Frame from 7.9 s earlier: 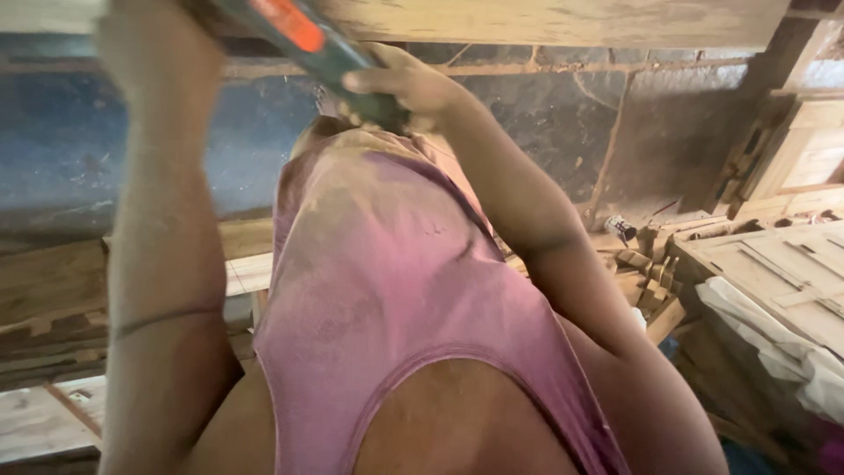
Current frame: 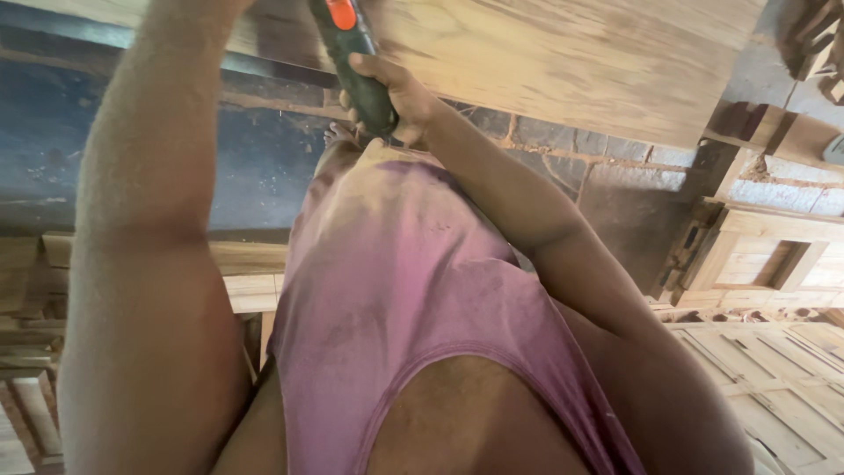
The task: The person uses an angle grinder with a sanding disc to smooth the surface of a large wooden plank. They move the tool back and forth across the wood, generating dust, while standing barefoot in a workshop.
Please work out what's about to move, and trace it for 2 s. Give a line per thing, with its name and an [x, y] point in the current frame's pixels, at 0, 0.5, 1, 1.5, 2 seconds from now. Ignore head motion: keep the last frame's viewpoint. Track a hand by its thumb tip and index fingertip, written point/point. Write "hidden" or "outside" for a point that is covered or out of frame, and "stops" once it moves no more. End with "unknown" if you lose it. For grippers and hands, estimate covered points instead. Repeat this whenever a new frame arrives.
dark angle grinder with orange switch: [347, 33] [244, 12] [285, 77] [381, 90] [409, 101]
right hand: [359, 59]/[346, 78] [255, 33]/[252, 35] [311, 107]/[303, 117] [400, 124]/[388, 110] [427, 138]/[416, 122]

